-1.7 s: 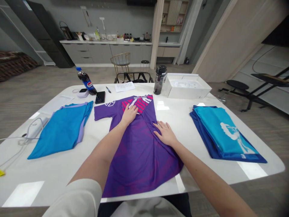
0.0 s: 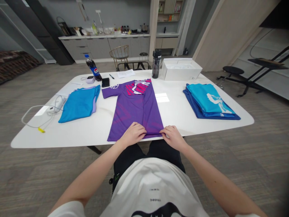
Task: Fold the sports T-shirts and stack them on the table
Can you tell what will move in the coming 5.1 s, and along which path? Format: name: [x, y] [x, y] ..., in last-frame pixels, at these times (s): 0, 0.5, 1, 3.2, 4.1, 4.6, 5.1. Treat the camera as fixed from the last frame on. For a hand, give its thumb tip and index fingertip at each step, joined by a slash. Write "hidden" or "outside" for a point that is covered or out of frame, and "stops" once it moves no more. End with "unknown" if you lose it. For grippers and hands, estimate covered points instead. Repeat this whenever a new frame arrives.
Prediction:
purple sports T-shirt with pink pattern: [135, 107] [136, 106] [139, 107] [136, 105] [139, 108] [143, 108] [143, 112]
left hand: [146, 134]/[146, 134] [146, 131]/[148, 127] [143, 103]/[143, 98] [132, 70]/[132, 72] [129, 76]/[128, 77] [138, 86]/[138, 84] [137, 88]/[137, 87]
right hand: [162, 133]/[159, 134] [160, 131]/[158, 130] [150, 101]/[150, 99] [132, 74]/[132, 79] [145, 79]/[146, 80] [145, 85]/[145, 83] [145, 90]/[146, 87]

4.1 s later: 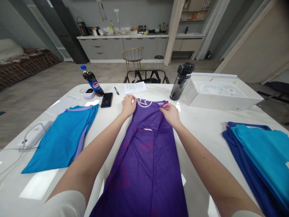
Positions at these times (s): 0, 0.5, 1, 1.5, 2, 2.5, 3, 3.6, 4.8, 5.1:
purple sports T-shirt with pink pattern: [147, 156] [152, 155] [151, 162] [150, 162] [151, 174] [153, 176] [153, 174] [155, 169] [155, 173] [156, 172]
left hand: [137, 99]/[136, 100] [149, 116]/[149, 111] [147, 120]/[148, 115] [132, 159]/[129, 155] [113, 202]/[110, 199] outside outside outside/[152, 209] outside outside
right hand: [161, 107]/[162, 107] [159, 117]/[160, 111] [159, 123]/[160, 116] [161, 124]/[162, 120] [135, 156]/[135, 155] [144, 169]/[142, 166] [153, 177]/[149, 171] [156, 208]/[149, 185] outside outside

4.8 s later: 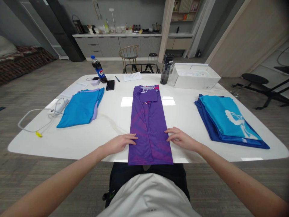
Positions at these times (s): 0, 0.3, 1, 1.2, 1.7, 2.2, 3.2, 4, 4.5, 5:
purple sports T-shirt with pink pattern: [148, 119] [149, 119] [148, 107] [147, 106] [148, 106] [148, 91] [147, 98] [200, 100] outside [225, 120]
left hand: [126, 142]/[137, 145] [132, 148]/[137, 150] [139, 101]/[136, 102] [138, 102]/[135, 99] [138, 99]/[137, 100] [136, 79]/[136, 80] [138, 86]/[137, 86] [164, 76]/[162, 77] [274, 78]/[266, 80] [198, 99]/[196, 98]
right hand: [170, 140]/[166, 143] [169, 147]/[168, 149] [163, 100]/[164, 103] [159, 101]/[162, 100] [159, 102]/[161, 102] [160, 79]/[160, 80] [156, 85]/[157, 86] [224, 80]/[219, 80] outside [230, 102]/[231, 100]

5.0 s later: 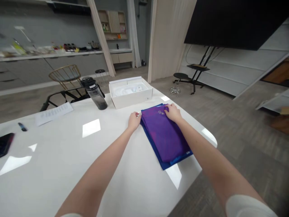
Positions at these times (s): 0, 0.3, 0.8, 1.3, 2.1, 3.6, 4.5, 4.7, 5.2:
bright blue Peak sports T-shirt: outside outside outside outside [92, 174] [92, 188] [84, 179] [89, 179] [74, 181]
left hand: [140, 116]/[139, 115] [128, 128]/[130, 126] [27, 189]/[35, 180] outside [90, 195]/[92, 195] [78, 142]/[79, 144] [32, 156]/[25, 144] [59, 153]/[63, 144] [11, 160]/outside
right hand: [165, 110]/[166, 107] [146, 117]/[146, 117] [67, 172]/[69, 171] outside [96, 155]/[97, 149] [101, 148]/[105, 147] [91, 146]/[93, 138] [90, 148]/[93, 141] [57, 157]/[64, 155]

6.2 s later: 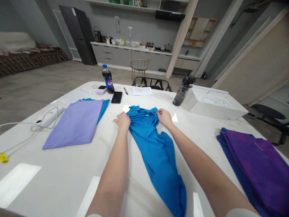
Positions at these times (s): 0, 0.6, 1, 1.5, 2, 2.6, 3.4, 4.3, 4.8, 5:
bright blue Peak sports T-shirt: [156, 151] [160, 150] [162, 148] [161, 147] [164, 143] [166, 141] [167, 140] [160, 149] [160, 156] [163, 163]
left hand: [128, 116]/[127, 115] [153, 121]/[150, 115] [143, 120]/[130, 114] [145, 115]/[143, 115] [147, 108]/[141, 105] [155, 122]/[155, 116] [170, 136]/[171, 124] [129, 180]/[136, 176] [100, 191]/[114, 181] [109, 205]/[115, 194]
right hand: [157, 113]/[157, 114] [165, 119]/[167, 117] [200, 125]/[201, 126] [172, 120]/[174, 117] [172, 113]/[176, 111] [175, 112]/[177, 110] [175, 148]/[175, 148] [180, 192]/[180, 184] [213, 205]/outside outside

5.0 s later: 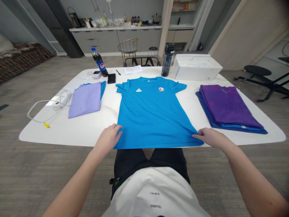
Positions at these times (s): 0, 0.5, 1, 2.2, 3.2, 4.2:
left hand: [120, 133]/[123, 130] [133, 134]/[130, 131] [136, 116]/[133, 108] [120, 85]/[119, 84] [137, 80]/[136, 81] [126, 83]/[125, 80]
right hand: [192, 135]/[202, 139] [190, 139]/[194, 138] [178, 110]/[182, 105] [178, 83]/[180, 80] [164, 79]/[165, 79] [170, 81]/[175, 80]

